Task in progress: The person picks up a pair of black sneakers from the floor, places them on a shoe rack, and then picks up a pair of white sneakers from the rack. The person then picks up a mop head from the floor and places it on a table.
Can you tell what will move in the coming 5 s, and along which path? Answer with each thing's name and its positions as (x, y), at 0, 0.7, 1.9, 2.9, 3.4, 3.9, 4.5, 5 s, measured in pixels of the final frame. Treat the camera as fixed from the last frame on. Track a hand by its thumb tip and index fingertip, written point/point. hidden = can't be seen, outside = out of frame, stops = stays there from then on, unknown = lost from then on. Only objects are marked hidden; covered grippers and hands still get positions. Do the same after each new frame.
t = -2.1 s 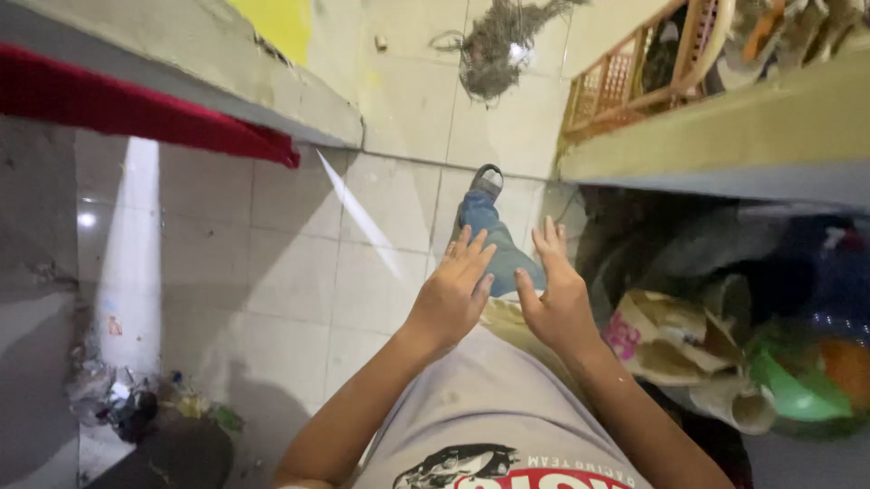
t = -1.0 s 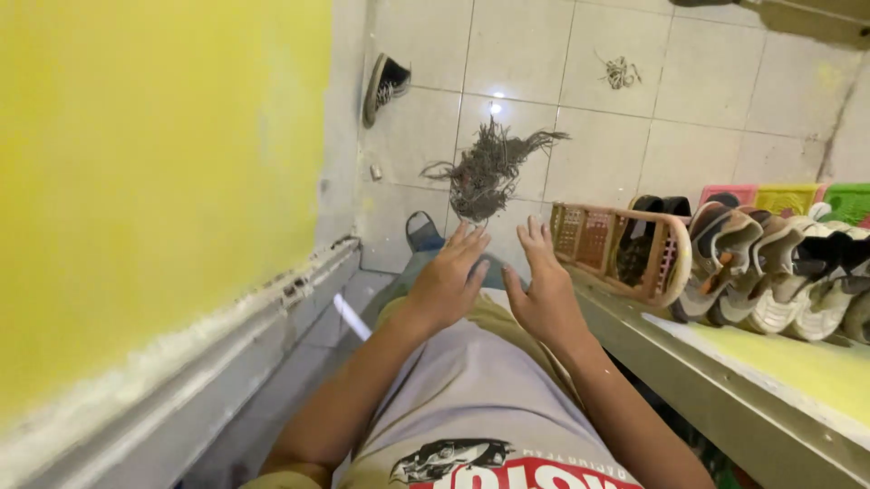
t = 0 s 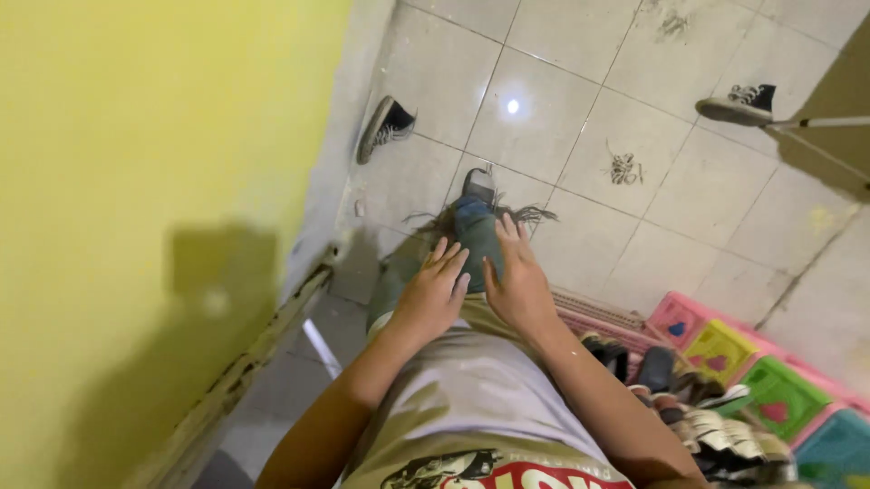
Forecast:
black high-top sneaker with white laces: (385, 128) (385, 128) (385, 128) (431, 132) (445, 154) (469, 162) (535, 193) (668, 179)
left hand: (467, 278)/(465, 250) (442, 165)/(437, 145) (418, 175)/(413, 163) (420, 189)/(418, 174) (422, 203)/(419, 183) (428, 196)/(431, 171) (475, 216)/(483, 183) (585, 184)/(599, 150)
right hand: (487, 261)/(498, 222) (460, 153)/(460, 139) (421, 129)/(414, 118) (442, 165)/(440, 162) (446, 176)/(451, 170) (469, 204)/(478, 198) (534, 249)/(550, 245) (647, 224)/(671, 217)

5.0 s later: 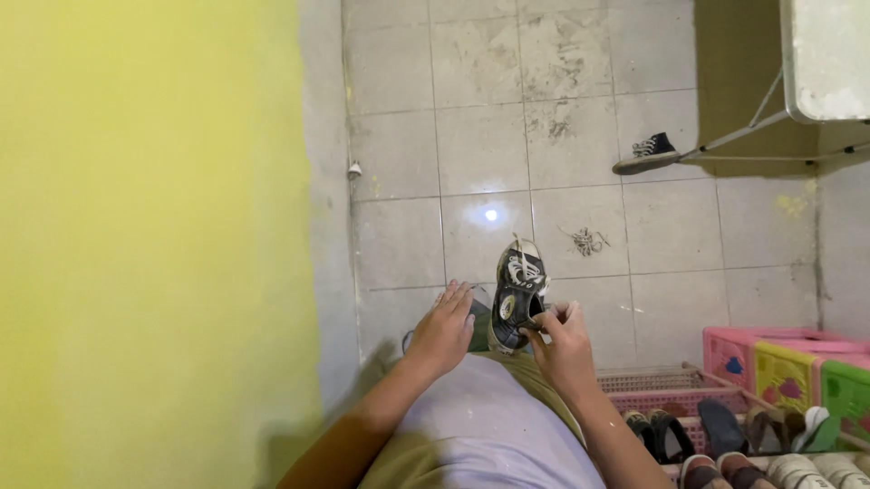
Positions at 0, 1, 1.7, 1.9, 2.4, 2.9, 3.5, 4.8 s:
black high-top sneaker with white laces: (518, 293) (572, 193) (681, 113) (711, 106) (717, 131) (719, 103) (663, 154) (622, 189)
black high-top sneaker with white laces: (647, 155) (647, 155) (647, 155) (647, 155) (647, 155) (647, 155) (647, 155) (624, 163)
left hand: (470, 318)/(469, 291) (525, 185)/(541, 163) (636, 91)/(647, 80) (676, 76)/(687, 67) (721, 59)/(733, 60) (702, 43)/(709, 53) (646, 123)/(647, 128) (604, 173)/(612, 171)
right hand: (525, 328)/(535, 318) (575, 206)/(591, 203) (685, 110)/(698, 114) (719, 102)/(731, 107) (735, 112)/(744, 117) (739, 84)/(745, 91) (676, 137)/(678, 141) (624, 180)/(628, 179)

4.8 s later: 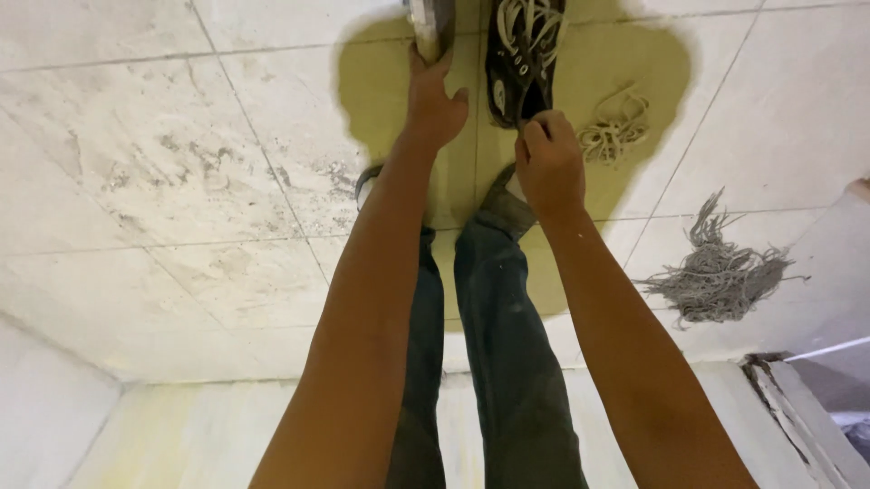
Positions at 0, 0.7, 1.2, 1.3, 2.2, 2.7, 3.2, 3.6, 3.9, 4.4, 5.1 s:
black high-top sneaker with white laces: (523, 54) (557, 94) (559, 65) (560, 60) (584, 34) (570, 41) (581, 186) outside outside outside outside
black high-top sneaker with white laces: (431, 23) (429, 54) outside outside outside outside (442, 180) outside outside hidden outside
left hand: (461, 89)/(449, 46) (472, 101)/(457, 63) (471, 12)/outside (459, 53)/outside (458, 4)/outside outside (448, 214)/(450, 190) outside outside outside unknown
right hand: (523, 138)/(526, 138) (557, 166)/(567, 172) (563, 137)/(571, 142) (565, 125)/(574, 127) (581, 109)/(588, 111) (566, 114)/(580, 114) (568, 251)/(591, 243) outside outside outside unknown

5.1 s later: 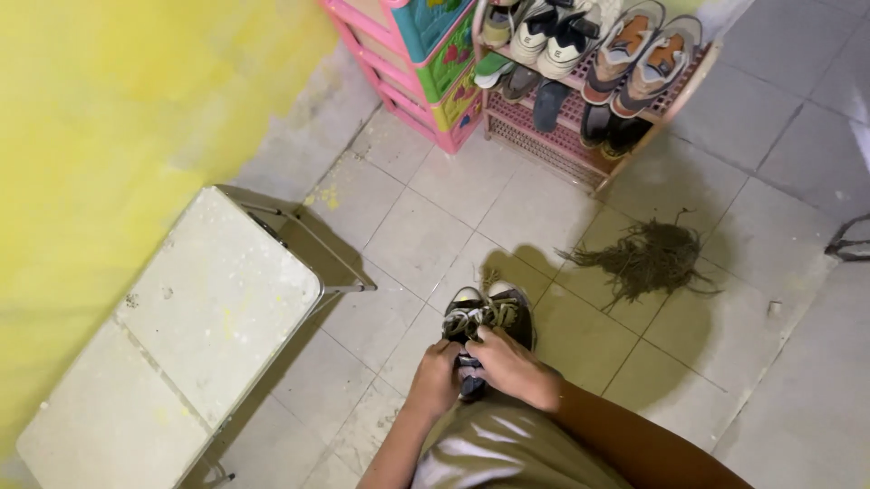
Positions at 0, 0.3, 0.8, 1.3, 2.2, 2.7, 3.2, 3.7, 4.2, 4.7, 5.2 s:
black high-top sneaker with white laces: (510, 319) (523, 301) (492, 263) (422, 240) (487, 122) (504, 98) (503, 103) (504, 92) hidden hidden hidden
black high-top sneaker with white laces: (466, 323) (485, 295) (440, 252) (370, 191) (457, 48) (486, 58) (489, 70) (494, 81) hidden hidden hidden
left hand: (457, 373)/(464, 351) (475, 359)/(481, 330) (468, 321)/(474, 312) (421, 286)/(431, 280) (448, 185)/(451, 181) (469, 155)/(473, 154) (477, 146)/(482, 144) (488, 131)/(496, 129) (480, 138)/(490, 130) (454, 199)/(465, 189) (450, 230)/(457, 228)
right hand: (470, 367)/(468, 349) (491, 354)/(488, 331) (482, 319)/(483, 290) (458, 296)/(457, 277) (478, 205)/(487, 192) (490, 162)/(490, 157) (498, 155)/(497, 149) (504, 132)/(504, 129) (506, 146)/(508, 133) (472, 225)/(476, 211) (483, 240)/(489, 236)

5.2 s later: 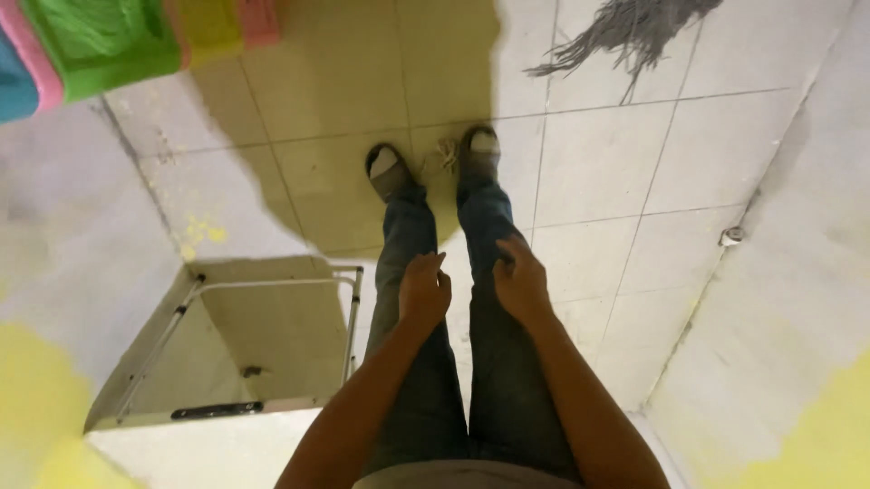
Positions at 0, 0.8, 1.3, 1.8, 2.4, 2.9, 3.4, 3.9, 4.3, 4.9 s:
bundle of white shoelaces: (443, 155) (443, 155) (443, 155) (446, 158) (456, 233) (503, 357) (566, 470) outside outside outside
left hand: (442, 271)/(444, 253) (488, 273)/(484, 258) (462, 217)/(458, 212) (447, 216)/(435, 203) (455, 257)/(434, 233) (497, 370)/(492, 353) outside/(563, 479) outside outside outside
right hand: (502, 259)/(502, 239) (529, 266)/(525, 252) (476, 208)/(471, 192) (455, 180)/(450, 163) (460, 243)/(460, 231) (506, 383)/(509, 347) outside/(573, 481) outside outside outside

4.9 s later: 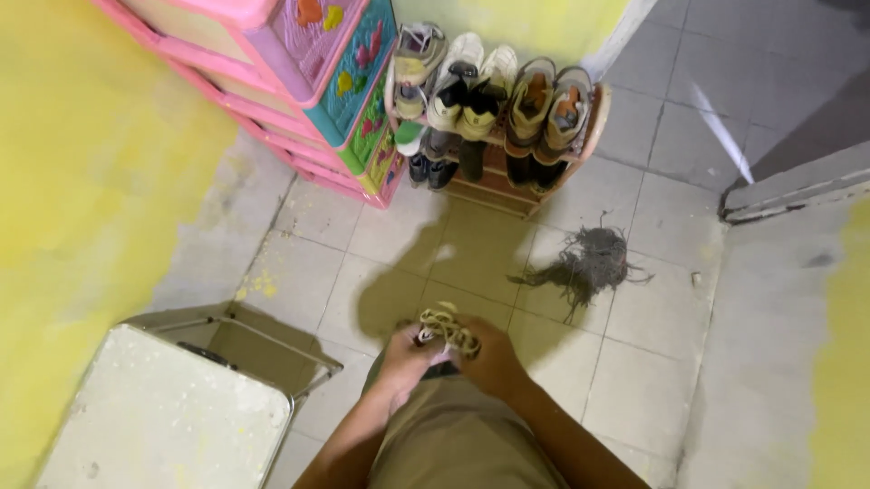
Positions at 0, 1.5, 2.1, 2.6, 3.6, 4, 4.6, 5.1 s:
bundle of white shoelaces: (446, 331) (482, 206) (496, 113) (478, 95) stops
left hand: (443, 340)/(446, 334) (411, 199)/(420, 196) (439, 132)/(442, 126) (445, 135)/(452, 116) (455, 152)/(473, 136) (493, 186)/(510, 173) (572, 257)/(589, 244) (616, 249)/(625, 246)
right hand: (452, 348)/(454, 315) (476, 190)/(479, 182) (494, 83)/(501, 87) (487, 109)/(495, 107) (488, 165)/(505, 154) (528, 216)/(542, 210) (596, 312)/(608, 313) (636, 296)/(644, 300)

